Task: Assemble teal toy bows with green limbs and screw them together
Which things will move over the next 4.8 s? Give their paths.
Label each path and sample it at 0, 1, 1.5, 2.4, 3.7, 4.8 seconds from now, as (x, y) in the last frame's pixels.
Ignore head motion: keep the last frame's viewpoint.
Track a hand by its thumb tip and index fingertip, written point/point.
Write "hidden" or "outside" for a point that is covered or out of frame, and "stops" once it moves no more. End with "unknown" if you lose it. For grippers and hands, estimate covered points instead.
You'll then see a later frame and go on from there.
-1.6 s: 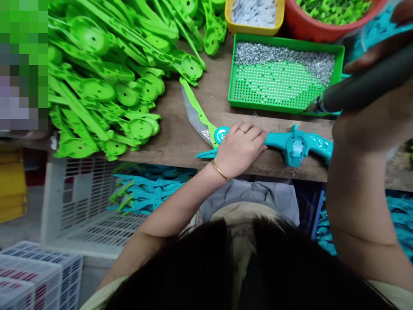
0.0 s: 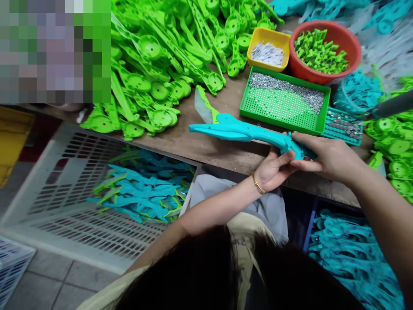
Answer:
teal toy bow with green limbs: (292, 147) (290, 145) (291, 145) (287, 157) (291, 143) (296, 138)
thin metal tweezers: hidden hidden hidden (338, 159) (297, 148) (297, 133)
left hand: (294, 152)/(294, 131) (288, 152)/(294, 136) (292, 152)/(285, 131) (287, 162)/(279, 141) (297, 148)/(292, 129) (303, 139)/(299, 131)
right hand: (291, 163)/(288, 137) (293, 157)/(290, 135) (293, 159)/(292, 135) (332, 156)/(343, 156) (297, 155)/(295, 139) (301, 143)/(304, 135)

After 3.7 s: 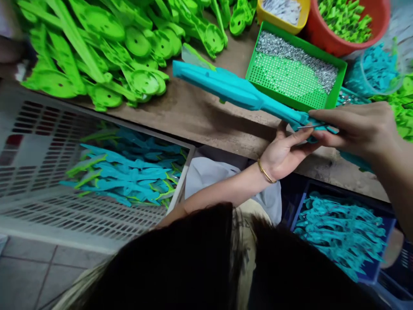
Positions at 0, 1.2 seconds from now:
teal toy bow with green limbs: (303, 123) (312, 117)
thin metal tweezers: (318, 127) (325, 108)
left hand: (309, 129)/(307, 107) (319, 119)/(318, 108)
right hand: (312, 135)/(307, 120) (322, 121)/(319, 115)

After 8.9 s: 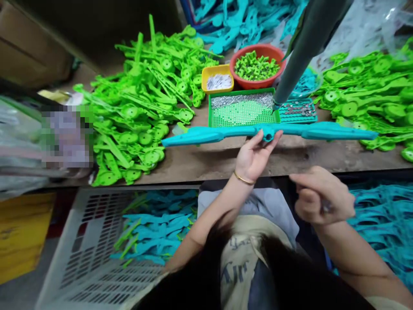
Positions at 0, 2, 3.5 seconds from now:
teal toy bow with green limbs: (268, 133) (262, 147) (252, 145)
dark electric screwdriver: (308, 45) (278, 84) hidden
left hand: (262, 132)/(263, 130) (239, 150)/(234, 143) (237, 149)/(234, 144)
right hand: (293, 185)/(282, 179) (329, 48)/(252, 58) unknown

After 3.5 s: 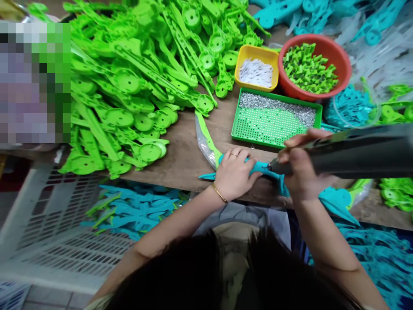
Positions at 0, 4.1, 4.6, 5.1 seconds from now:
teal toy bow with green limbs: (279, 173) (284, 174) (284, 174) (288, 177)
left hand: (260, 171)/(256, 161) (289, 199)/(277, 159) (285, 197)/(279, 159) (288, 198)/(280, 167)

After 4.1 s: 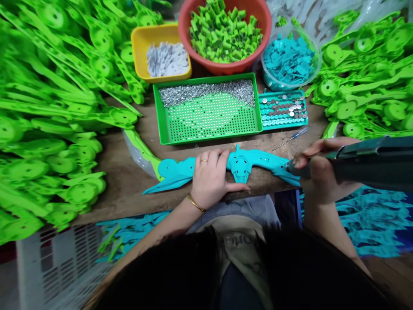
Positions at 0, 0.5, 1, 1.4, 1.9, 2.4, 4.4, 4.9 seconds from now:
teal toy bow with green limbs: (239, 164) (240, 164) (243, 167) (245, 178) (242, 191) (221, 181) (224, 171) (244, 179)
dark electric screwdriver: (361, 164) outside hidden hidden hidden hidden hidden hidden
left hand: (250, 188)/(229, 150) (247, 187)/(230, 150) (249, 188)/(231, 159) (242, 185)/(235, 173) (235, 195)/(232, 180) (213, 185)/(215, 174) (304, 173)/(298, 162) (17, 211)/outside
right hand: (307, 160)/(323, 145) (308, 157)/(316, 144) (368, 112)/(361, 106) (312, 171)/(337, 146) (254, 203)/(256, 187) (355, 205)/(404, 198) (321, 178)/(321, 158) unknown

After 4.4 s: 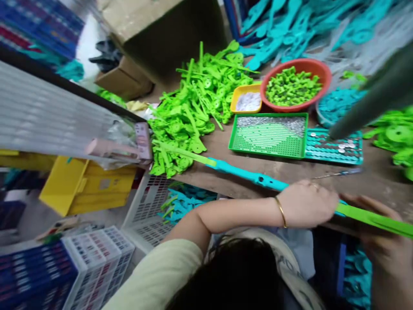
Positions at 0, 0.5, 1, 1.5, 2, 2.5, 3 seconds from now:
teal toy bow with green limbs: (261, 180) (275, 189) (264, 200) (255, 196) (253, 195) (248, 195) (232, 187)
left hand: (337, 207)/(335, 196) (174, 161)/(169, 153) (192, 180)/(187, 169) (192, 185)/(190, 177) (192, 188)/(189, 178) (191, 192)/(189, 181) (191, 194)/(189, 182)

